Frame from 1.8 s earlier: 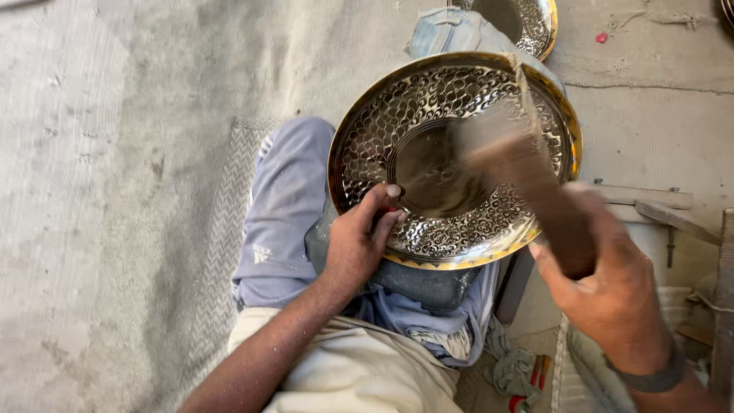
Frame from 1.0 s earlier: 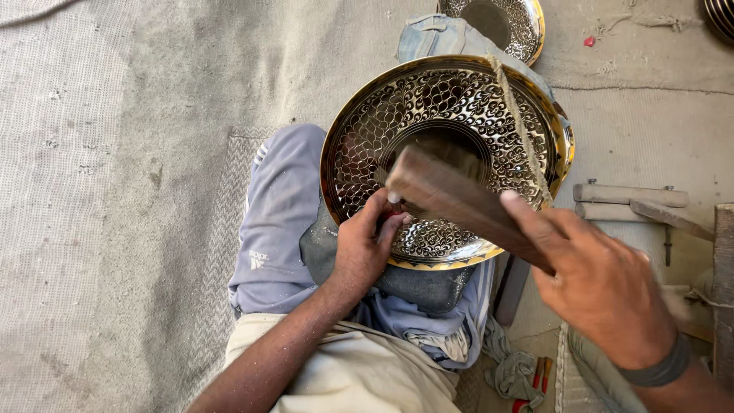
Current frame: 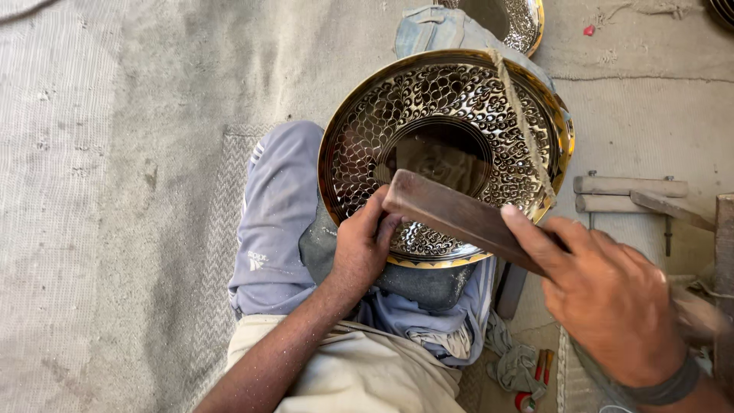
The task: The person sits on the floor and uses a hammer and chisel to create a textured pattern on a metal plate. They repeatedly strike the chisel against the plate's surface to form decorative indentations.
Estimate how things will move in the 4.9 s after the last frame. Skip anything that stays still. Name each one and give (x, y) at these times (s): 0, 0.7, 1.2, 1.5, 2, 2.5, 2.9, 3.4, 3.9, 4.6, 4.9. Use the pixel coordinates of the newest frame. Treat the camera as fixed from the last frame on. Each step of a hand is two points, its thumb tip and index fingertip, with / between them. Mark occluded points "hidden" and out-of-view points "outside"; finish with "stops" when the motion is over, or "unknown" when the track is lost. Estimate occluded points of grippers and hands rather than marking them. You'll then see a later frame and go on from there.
wooden bar mallet: (505, 233) (492, 216) (510, 241) (493, 222) (500, 214) (515, 262) (493, 257) (522, 262) (532, 263) (510, 271) (494, 282)
small chisel with red band: (396, 203) (402, 205) (403, 205) (404, 206) (401, 203) (429, 218) (429, 215) (429, 214) (428, 217) (433, 223) (430, 223)
left hand: (399, 213)/(390, 187) (407, 219)/(405, 193) (407, 220)/(404, 191) (407, 218)/(404, 188) (406, 220)/(405, 193) (421, 229)/(444, 198) (419, 231)/(443, 199) (419, 230)/(443, 199) (419, 230)/(443, 202) (419, 238)/(448, 215) (417, 236)/(448, 210)
right hand: (554, 270)/(511, 209) (527, 261)/(529, 195) (542, 273)/(532, 214) (538, 277)/(537, 210) (525, 264)/(539, 196) (484, 297)/(516, 268) (505, 290)/(533, 262) (506, 302)/(531, 261) (509, 294)/(540, 257) (480, 316)/(506, 290) (481, 318)/(510, 292)

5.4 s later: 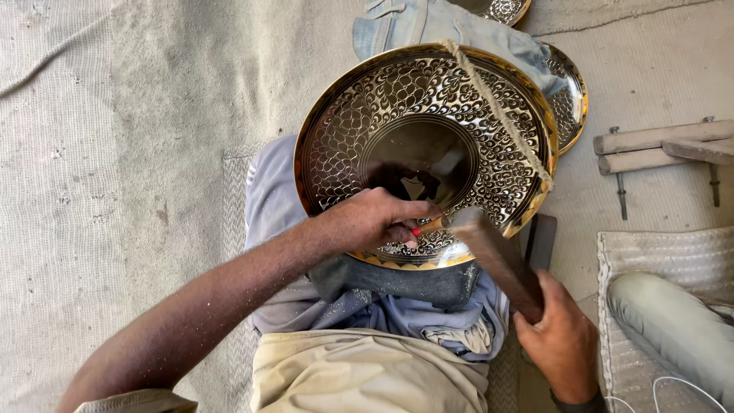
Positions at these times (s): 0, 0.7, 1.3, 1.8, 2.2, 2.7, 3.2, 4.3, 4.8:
wooden bar mallet: (505, 270) (526, 271) (587, 276) (542, 269) (445, 224) (445, 200) (418, 178) (505, 172) (581, 240)
small chisel with red band: (424, 228) (424, 225) (425, 229) (344, 194) (346, 227) (352, 231) (350, 223) (335, 215) (409, 211)
large engraved metal plate with gold rim: (425, 156) (425, 152) (425, 152) (409, 157) (416, 166) (416, 163) (417, 161) (418, 168) (424, 151)
left hand: (412, 242)/(440, 212) (415, 245)/(440, 213) (412, 249)/(437, 219) (362, 208)/(350, 179) (360, 236)/(340, 215) (366, 233)/(344, 211) (367, 234)/(349, 214) (359, 225)/(340, 205) (403, 230)/(414, 194)
right hand: (517, 306)/(544, 270) (510, 303)/(532, 266) (519, 312)/(540, 294) (490, 317)/(523, 290) (484, 258)/(472, 196) (498, 206)/(448, 161) (501, 224)/(455, 158) (512, 240)/(528, 172) (515, 277)/(547, 237)

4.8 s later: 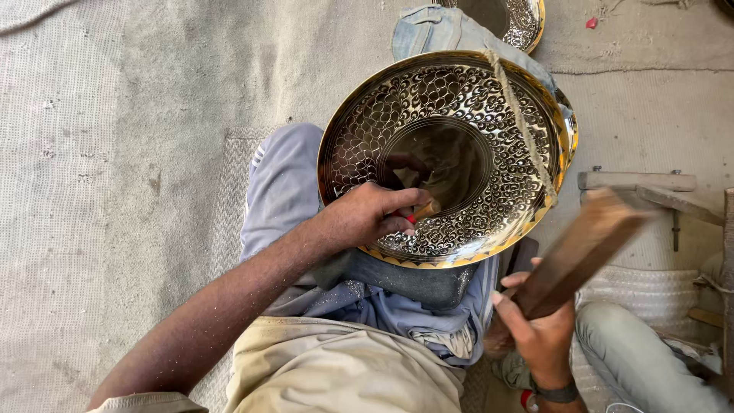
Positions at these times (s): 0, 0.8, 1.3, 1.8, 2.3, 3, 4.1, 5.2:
wooden bar mallet: (568, 266) (539, 249) (518, 261) (541, 257) (526, 190) (487, 231) (477, 201) (538, 262)
small chisel with red band: (419, 213) (417, 215) (417, 223) (386, 196) (377, 213) (378, 226) (378, 211) (425, 214)
left hand: (410, 231)/(427, 198) (405, 230)/(429, 204) (405, 234)/(431, 208) (401, 210)/(397, 185) (388, 226)/(376, 204) (389, 229)/(380, 202) (384, 225)/(375, 205) (412, 222)/(440, 201)
right hand: (503, 292)/(537, 260) (503, 296)/(525, 258) (506, 304)/(533, 270) (498, 296)/(525, 267) (499, 254)/(510, 207) (525, 262)/(511, 197) (519, 268)/(511, 201) (508, 294)/(539, 264)

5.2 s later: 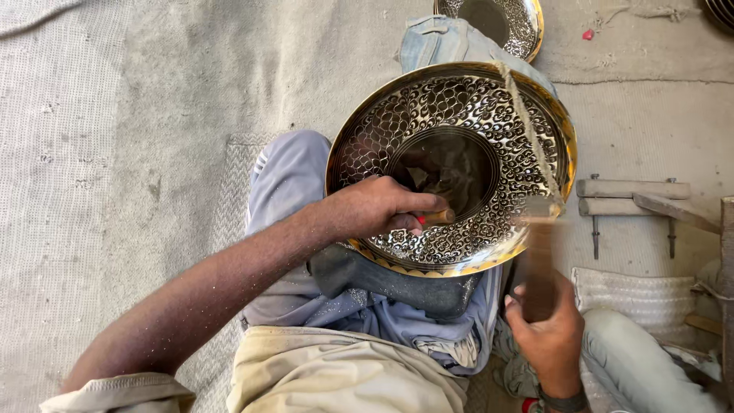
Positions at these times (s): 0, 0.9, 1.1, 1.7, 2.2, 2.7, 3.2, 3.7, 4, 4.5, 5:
wooden bar mallet: (540, 264) (510, 265) (569, 265) (614, 227) (496, 234) (514, 228) (523, 228) (493, 216) (525, 192) (467, 226) (492, 187)
small chisel with red band: (429, 218) (430, 219) (427, 215) (412, 202) (410, 203) (410, 200) (409, 203) (381, 206) (382, 214) (347, 217) (388, 207)
large engraved metal plate with gold rim: (451, 169) (450, 168) (446, 169) (455, 161) (454, 161) (453, 158) (453, 164) (446, 169) (446, 179) (393, 176) (447, 176)
left hand: (415, 227)/(444, 205) (416, 228)/(444, 205) (420, 227)/(445, 202) (407, 218)/(415, 186) (407, 217)/(415, 186) (407, 217)/(414, 187) (406, 216)/(415, 185) (390, 219)/(380, 193) (383, 226)/(378, 202) (360, 227)/(351, 204) (393, 222)/(388, 199)
right hand: (511, 296)/(542, 266) (510, 309)/(538, 275) (526, 298)/(553, 277) (523, 270)/(556, 230) (525, 273)/(538, 228) (521, 275)/(546, 224) (533, 274)/(563, 230) (512, 269)/(530, 216) (505, 249)/(521, 204) (510, 242)/(481, 199) (525, 252)/(523, 186)

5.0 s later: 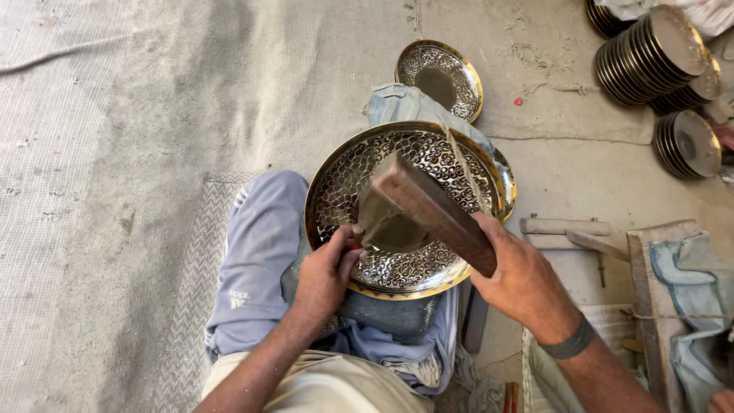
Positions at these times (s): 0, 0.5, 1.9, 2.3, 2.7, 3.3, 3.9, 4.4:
wooden bar mallet: (442, 218) (434, 234) (497, 303) (511, 307) (490, 307) (541, 311) (491, 303) (494, 301)
small chisel with red band: (354, 239) (352, 236) (428, 247) (427, 248) (428, 249) (424, 249) stops
left hand: (360, 252)/(354, 231) (359, 249)/(353, 225) (419, 261)/(444, 238) (417, 261)/(443, 242) (417, 263)/(442, 243) (415, 262)/(437, 239) stops
right hand: (473, 273)/(466, 217) (475, 271)/(468, 216) (480, 331)/(508, 305) (479, 336)/(511, 309) (479, 340)/(503, 311) (479, 327)/(499, 314) (474, 329)/(497, 304) (480, 329)/(503, 314)

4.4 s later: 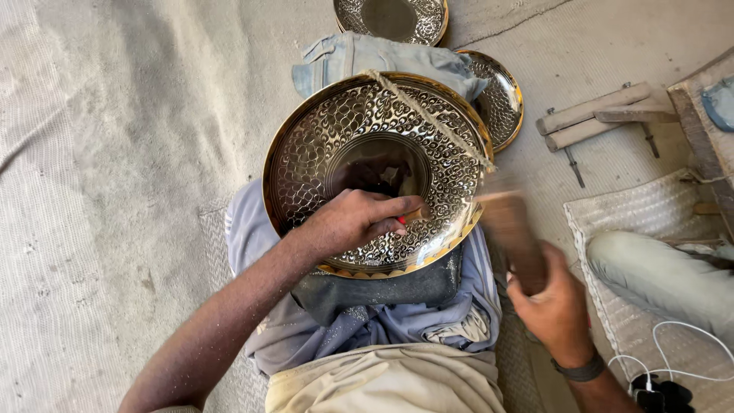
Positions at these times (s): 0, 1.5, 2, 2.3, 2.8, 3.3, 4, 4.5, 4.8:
wooden bar mallet: (516, 241) (474, 244) (543, 227) (513, 229) (507, 234) (541, 222) (516, 193) (532, 253) (502, 264)
small chisel with red band: (408, 217) (397, 221) (397, 219) (396, 219) (399, 221) (397, 215) (388, 231) (415, 239) (414, 242)
left hand: (404, 234)/(422, 202) (395, 233)/(414, 206) (391, 236)/(406, 201) (392, 236)/(408, 205) (390, 235)/(410, 207) (391, 233)/(406, 206) (392, 249)/(401, 213) (410, 259)/(430, 223) (407, 260)/(427, 227)
right hand: (509, 276)/(529, 253) (503, 274)/(521, 241) (502, 267)/(523, 240) (494, 270)/(508, 230) (496, 271)/(514, 239) (501, 267)/(516, 242) (481, 244)/(509, 217) (492, 298)/(509, 271) (491, 305)/(506, 269)

